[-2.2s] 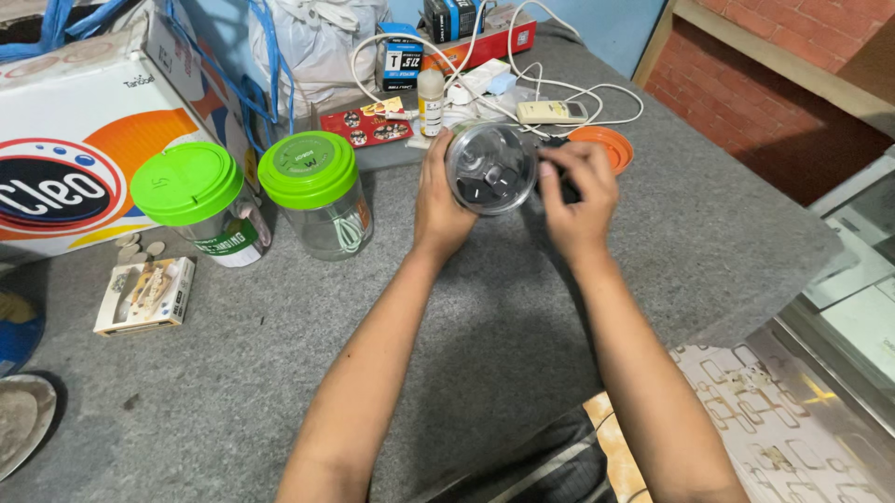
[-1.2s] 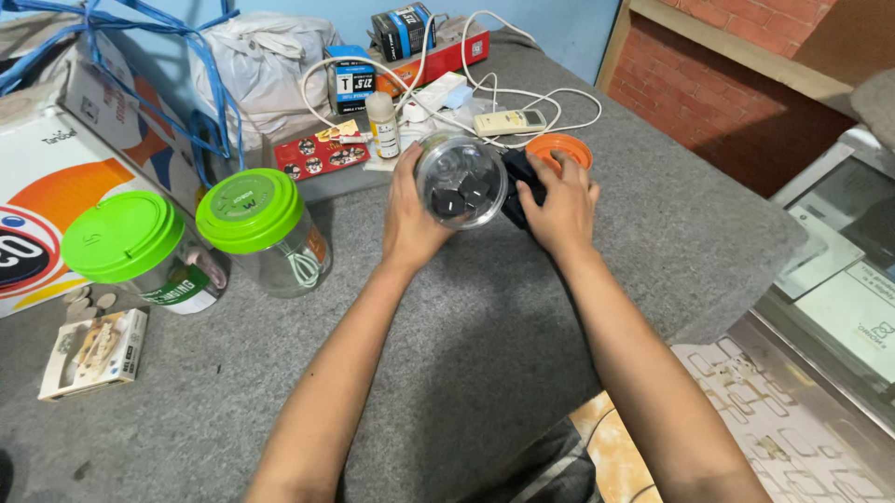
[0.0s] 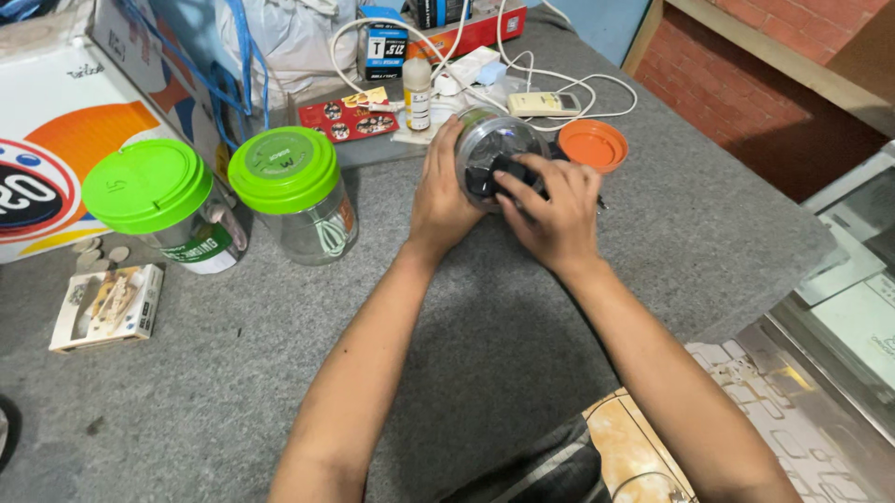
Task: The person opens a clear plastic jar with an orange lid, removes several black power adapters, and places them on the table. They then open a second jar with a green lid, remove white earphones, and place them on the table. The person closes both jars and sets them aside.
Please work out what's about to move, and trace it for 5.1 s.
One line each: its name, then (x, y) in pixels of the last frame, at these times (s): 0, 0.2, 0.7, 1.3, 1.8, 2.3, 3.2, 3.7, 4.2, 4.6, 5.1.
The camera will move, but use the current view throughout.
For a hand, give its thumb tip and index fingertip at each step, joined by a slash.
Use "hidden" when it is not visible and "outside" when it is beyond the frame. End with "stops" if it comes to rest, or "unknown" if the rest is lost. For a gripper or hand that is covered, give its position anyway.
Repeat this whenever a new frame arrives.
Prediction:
black power adapter: (561, 196) (561, 196) (561, 196) (561, 196) (555, 192) (556, 194) (496, 168) (499, 181) hidden hidden hidden
black power adapter: hidden hidden hidden hidden hidden hidden hidden hidden (540, 178) (539, 192) (575, 165)
right hand: (504, 202)/(501, 176) (510, 193)/(510, 166) (504, 197)/(511, 171) (611, 159)/(615, 147) (536, 207)/(560, 185) (536, 203)/(557, 186) (494, 196)/(500, 166) (486, 196)/(490, 165) (555, 177)/(562, 164) (520, 204)/(534, 184) (554, 170)/(591, 149)

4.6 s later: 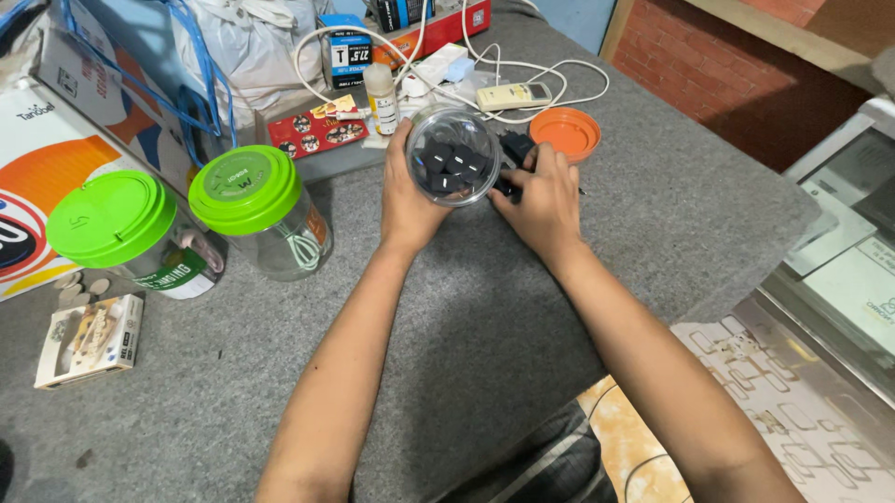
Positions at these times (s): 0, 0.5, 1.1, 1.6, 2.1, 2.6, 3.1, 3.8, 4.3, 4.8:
black power adapter: (510, 184) (541, 155) (483, 158) (482, 157) hidden hidden hidden hidden hidden hidden
black power adapter: (516, 145) (516, 145) hidden hidden hidden (526, 153) (522, 168) (491, 168) (469, 161) (471, 165)
left hand: (469, 193)/(403, 121) (469, 193)/(404, 121) (464, 193)/(423, 125) (467, 195)/(424, 125) (469, 198)/(417, 124) (469, 202)/(421, 125) (470, 199)/(416, 123) (469, 195)/(410, 123) (473, 190)/(425, 126) (458, 180)/(426, 125)
right hand: (493, 198)/(505, 177) (521, 161)/(556, 137) (490, 182)/(476, 149) (485, 170)/(480, 148) (498, 186)/(499, 167) (518, 183)/(526, 151) (503, 191)/(516, 156) (492, 190)/(506, 160) (466, 182)/(483, 158) (461, 191)/(457, 160)

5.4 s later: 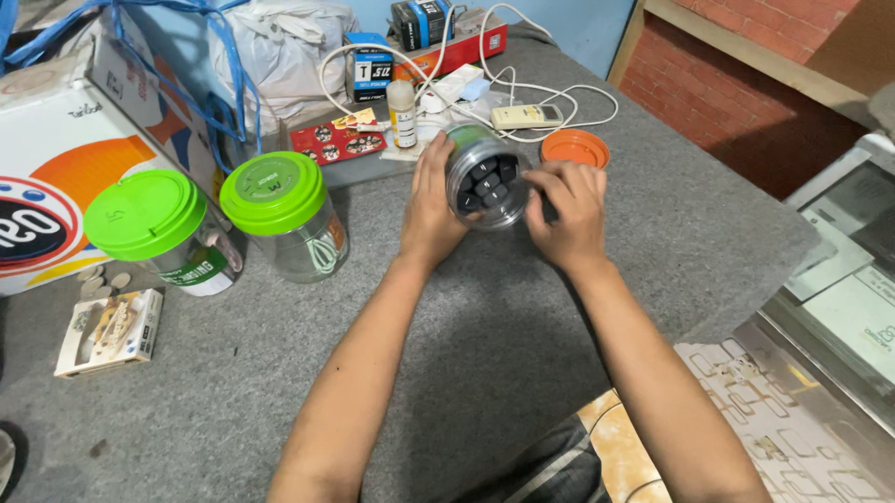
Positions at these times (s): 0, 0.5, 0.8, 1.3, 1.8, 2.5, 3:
black power adapter: (570, 197) (567, 193) (564, 193) (577, 166) (470, 170) hidden hidden
left hand: (482, 213)/(450, 139) (498, 200)/(438, 135) (505, 208)/(453, 139) (502, 201)/(437, 135) (479, 183)/(439, 138) (494, 198)/(429, 139) (497, 205)/(433, 139)
right hand: (533, 193)/(528, 176) (574, 189)/(581, 169) (551, 211)/(584, 195) (562, 185)/(595, 155) (457, 187)/(475, 146) (539, 155)/(550, 134) (546, 190)/(566, 178)

